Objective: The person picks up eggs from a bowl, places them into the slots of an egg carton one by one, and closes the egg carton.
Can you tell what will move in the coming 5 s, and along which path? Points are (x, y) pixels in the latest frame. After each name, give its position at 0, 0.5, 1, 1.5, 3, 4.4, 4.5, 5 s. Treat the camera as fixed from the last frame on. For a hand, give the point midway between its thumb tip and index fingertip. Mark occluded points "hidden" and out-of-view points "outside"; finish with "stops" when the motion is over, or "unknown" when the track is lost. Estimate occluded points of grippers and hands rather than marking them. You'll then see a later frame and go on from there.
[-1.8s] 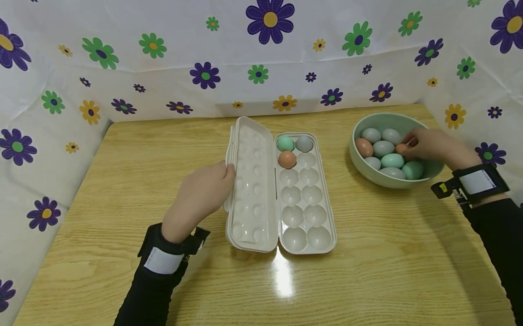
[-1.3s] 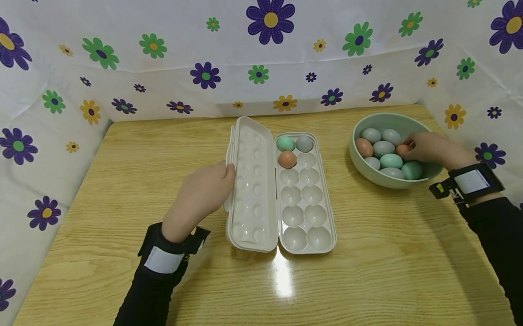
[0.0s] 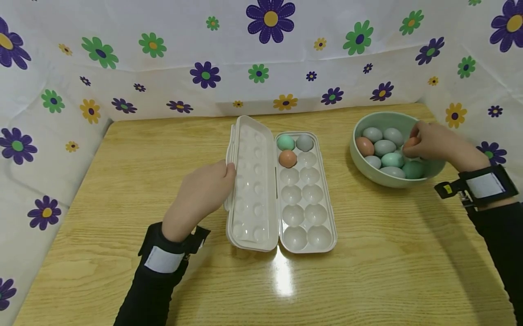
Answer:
brown egg: (413, 143) (409, 140) (402, 139) (388, 139) (332, 139) (309, 148) (308, 149) (305, 154)
right hand: (392, 147) (387, 142) (380, 141) (366, 140) (317, 142) (295, 150) (293, 152) (291, 155)

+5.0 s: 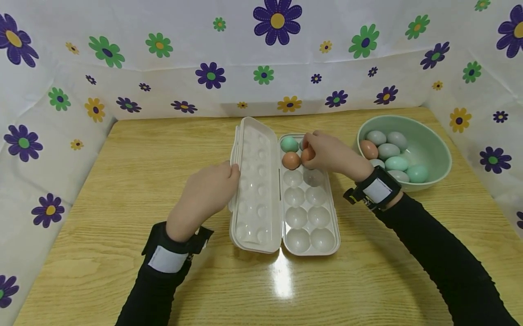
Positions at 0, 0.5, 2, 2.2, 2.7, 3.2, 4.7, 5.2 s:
right hand: (295, 156) (295, 158) (296, 157) (297, 156) (299, 157) (305, 155) (351, 145) (352, 149)

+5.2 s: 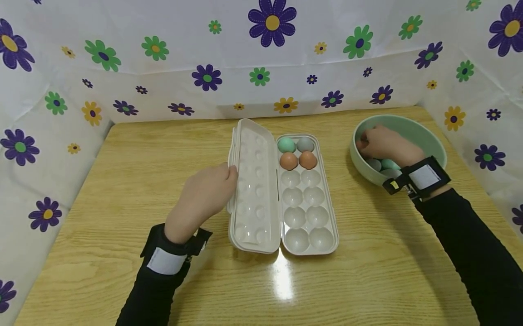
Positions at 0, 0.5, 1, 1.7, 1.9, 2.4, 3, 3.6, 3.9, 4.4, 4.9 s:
brown egg: (364, 146) (363, 147) (363, 144) (364, 141) (364, 140) (365, 139) (365, 137) (367, 137) (365, 135) (359, 134) (351, 134)
right hand: (349, 149) (348, 148) (349, 147) (349, 145) (350, 144) (349, 144) (352, 143) (353, 142) (351, 140) (344, 136) (336, 137)

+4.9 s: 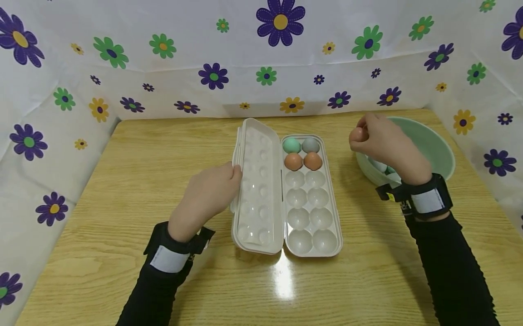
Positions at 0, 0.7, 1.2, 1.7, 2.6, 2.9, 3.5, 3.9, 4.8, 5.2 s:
brown egg: (358, 136) (351, 139) (350, 139) (350, 139) (346, 140) (345, 141) (341, 144) (339, 144) (332, 147) (325, 150)
right hand: (342, 138) (336, 141) (335, 141) (336, 141) (332, 142) (331, 143) (327, 145) (326, 145) (318, 148) (310, 151)

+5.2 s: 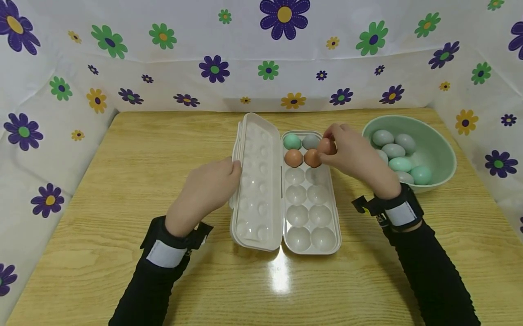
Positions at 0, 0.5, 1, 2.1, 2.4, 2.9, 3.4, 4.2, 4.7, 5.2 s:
brown egg: (326, 148) (318, 152) (314, 154) (304, 159) (300, 162) (296, 167) (296, 172) stops
right hand: (311, 148) (303, 153) (300, 155) (290, 159) (287, 162) (282, 168) (283, 171) stops

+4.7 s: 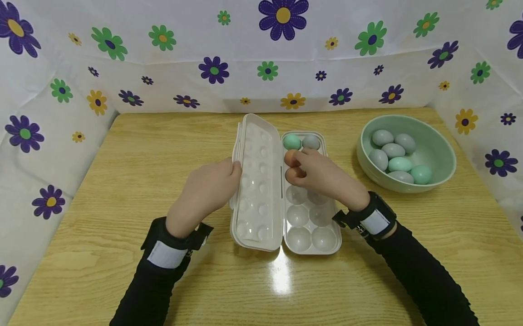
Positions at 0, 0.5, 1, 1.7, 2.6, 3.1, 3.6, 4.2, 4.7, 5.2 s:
right hand: (282, 173) (282, 173) (283, 172) (291, 165) (329, 145) (352, 136) (360, 137) (362, 143) (357, 153) (355, 153)

